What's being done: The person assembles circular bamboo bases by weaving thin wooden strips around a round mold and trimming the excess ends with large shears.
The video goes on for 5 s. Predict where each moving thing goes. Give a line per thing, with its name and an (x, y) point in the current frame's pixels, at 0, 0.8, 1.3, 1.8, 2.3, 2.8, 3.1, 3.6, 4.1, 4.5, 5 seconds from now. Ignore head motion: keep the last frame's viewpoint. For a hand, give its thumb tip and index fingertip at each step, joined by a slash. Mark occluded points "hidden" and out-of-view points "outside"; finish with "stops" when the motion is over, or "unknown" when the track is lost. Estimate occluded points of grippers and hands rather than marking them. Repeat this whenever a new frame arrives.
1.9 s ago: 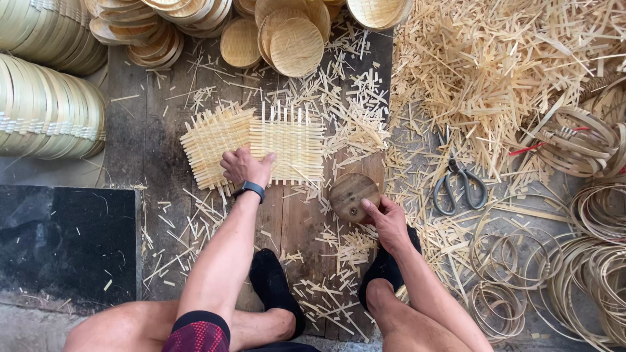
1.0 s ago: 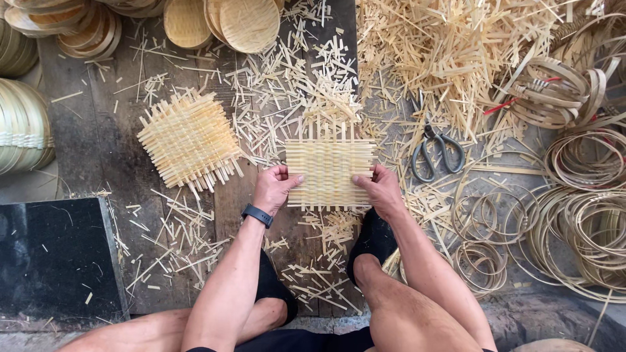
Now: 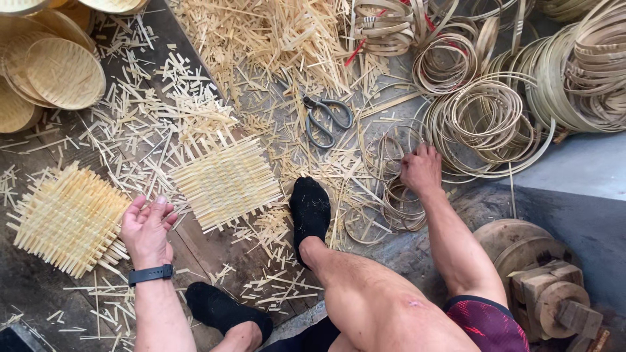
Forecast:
woven bamboo mat: (225, 182) (225, 182) (225, 182) (225, 182) (225, 182) (242, 186) (241, 182) (244, 183) (244, 184) (242, 191) (247, 180)
thin bamboo ring: (401, 156) (306, 251) (258, 260) (216, 224) (226, 209) (247, 185) (244, 182) (248, 183) (248, 184) (248, 191) (248, 180)
left hand: (162, 200)/(145, 197) (239, 148)/(289, 191) (118, 198)/(187, 235) (159, 200)/(173, 208) (177, 189)/(192, 196) (224, 193)/(217, 186) (220, 189)/(213, 186) (224, 191)/(217, 189) (224, 192)/(218, 188) (223, 175)/(219, 172) (234, 154)/(238, 153)
right hand: (405, 168)/(405, 163) (284, 217)/(273, 210) (195, 240)/(193, 228) (217, 172)/(225, 194) (238, 177)/(243, 186) (265, 171)/(267, 166) (265, 168)/(267, 163) (267, 170)/(269, 164) (268, 173)/(270, 168) (264, 174)/(274, 183) (253, 201)/(256, 211)

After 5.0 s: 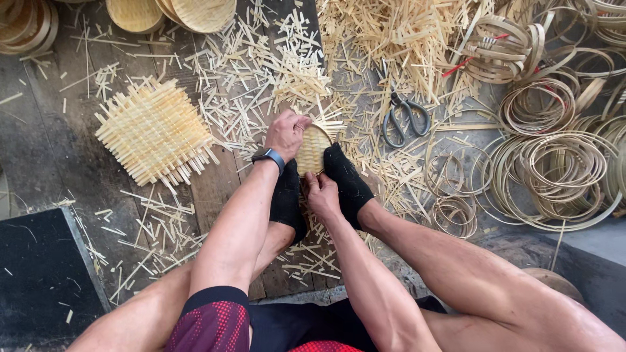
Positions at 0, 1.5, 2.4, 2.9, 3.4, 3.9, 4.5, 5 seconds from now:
woven bamboo mat: (312, 150) (345, 137) (321, 128) (325, 126) (328, 127) (334, 133) (325, 131) (327, 126)
large metal shears: (400, 110) (392, 122) (357, 155) (370, 139) (362, 140) (360, 139) (355, 139) (353, 140)
left hand: (307, 122)/(309, 123) (307, 165)/(325, 138) (319, 155)/(302, 135) (315, 159)/(306, 135) (320, 156)/(292, 131) (313, 159)/(315, 140) (314, 156)/(311, 136) (317, 160)/(309, 137)
right hand: (307, 171)/(304, 181) (394, 144)/(404, 129) (369, 164)/(378, 164) (385, 147)/(394, 146) (373, 148)/(387, 142) (368, 149)/(384, 138) (376, 140)/(383, 139) (379, 144)/(382, 142)

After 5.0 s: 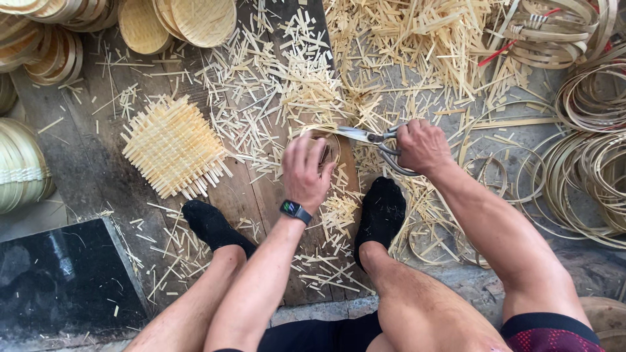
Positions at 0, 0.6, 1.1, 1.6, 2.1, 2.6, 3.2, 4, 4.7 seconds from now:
woven bamboo mat: (316, 149) (318, 144) (318, 147) (324, 152) (335, 166) (335, 165) (336, 163) outside outside
round wooden mold with knob: (319, 153) (319, 148) (317, 150) (323, 154) (337, 166) (335, 163) (347, 167) (363, 168) (329, 159)
large metal shears: (374, 140) (372, 135) (375, 132) (425, 105) (440, 112) stops
thin bamboo ring: hidden hidden hidden hidden (335, 166) (335, 165) (337, 163) outside outside
left hand: (331, 164)/(319, 142) (327, 163)/(315, 139) (319, 165)/(321, 142) (336, 170)/(319, 144) (319, 153)/(314, 147) (311, 164)/(314, 163) (328, 177)/(323, 164) (244, 71)/(268, 70) (240, 154)/(216, 136)
right hand: (407, 142)/(412, 138) (392, 142)/(408, 130) (386, 146)/(408, 133) (422, 134)/(444, 123) (353, 150)/(355, 148) (356, 164)/(355, 168) (344, 170)/(355, 166) (375, 159)/(374, 160) (344, 158)/(340, 152)

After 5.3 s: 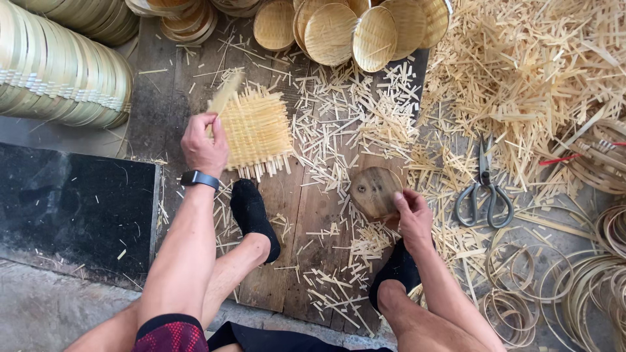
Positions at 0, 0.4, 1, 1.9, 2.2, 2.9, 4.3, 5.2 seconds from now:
woven bamboo mat: (224, 98) (372, 190) (370, 187) (383, 185) stops
thin bamboo ring: hidden hidden hidden (527, 274) (495, 252) (414, 272) (369, 212) (381, 190)
left hand: (217, 116)/(214, 117) (377, 229)/(382, 222) (344, 185)/(338, 173) (326, 153)/(319, 143) (422, 165)/(421, 175) (383, 174)/(384, 228) (356, 162)/(351, 177) (359, 181)/(356, 172)
right hand: (397, 194)/(399, 190) (398, 200)/(399, 200) (395, 197)/(398, 196) (537, 253)/(532, 244) (536, 230)/(516, 217) (394, 230)/(406, 222) (406, 180)/(403, 202) (410, 194)/(414, 191)

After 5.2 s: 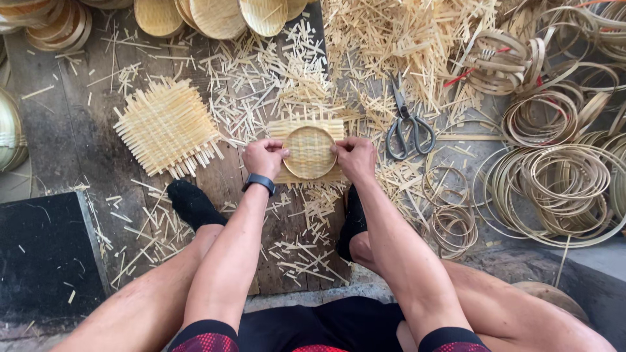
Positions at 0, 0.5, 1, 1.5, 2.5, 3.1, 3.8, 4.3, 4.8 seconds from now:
woven bamboo mat: (308, 150) (308, 150) (309, 151) (310, 147) (306, 146) (302, 148) (299, 127) (304, 134) (304, 135)
round wooden mold with knob: hidden hidden hidden hidden hidden (302, 148) (299, 129) (304, 135) (306, 137)
large metal shears: (406, 123) (406, 123) (406, 123) (406, 123) (406, 123) (406, 123) (391, 168) (348, 150) (355, 138)
left hand: (287, 151)/(281, 144) (286, 153)/(281, 148) (288, 146)/(282, 145) (299, 128)/(295, 119) (305, 120)/(301, 126) (304, 170)/(312, 165) (314, 141)/(299, 118) (316, 150)/(304, 125) (306, 152)/(314, 128)
right hand: (334, 147)/(337, 144) (334, 146)/(338, 143) (332, 148)/(337, 144) (322, 154)/(320, 173) (322, 131)/(329, 142) (406, 141)/(411, 143) (380, 177)/(393, 182) (361, 157)/(372, 155) (371, 144)/(382, 142)

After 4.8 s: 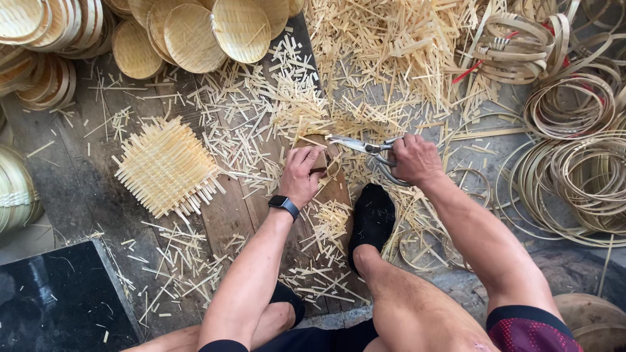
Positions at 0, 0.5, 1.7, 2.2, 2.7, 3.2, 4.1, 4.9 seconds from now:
woven bamboo mat: (313, 156) (316, 158) (312, 160) (311, 160) (317, 165) (315, 165) (323, 175) (318, 173)
round wooden mold with knob: (315, 158) (316, 161) (314, 161) (310, 161) (317, 167) (317, 167) (323, 174) (319, 172)
large metal shears: (372, 150) (369, 152) (364, 150) (363, 150) (359, 151) (355, 152) (411, 128) (411, 128)
left hand: (318, 173)/(322, 148) (325, 170)/(311, 149) (309, 172)/(321, 164) (317, 172)/(304, 154) (309, 178)/(318, 158) (322, 179)/(324, 159) (306, 163)/(300, 160) (299, 178)/(304, 181)
right hand: (391, 154)/(403, 149) (378, 162)/(399, 149) (381, 154)/(397, 145) (377, 155)/(395, 146) (370, 163)/(389, 145) (371, 165)/(387, 149) (339, 158)/(342, 162) (341, 172)/(345, 176)

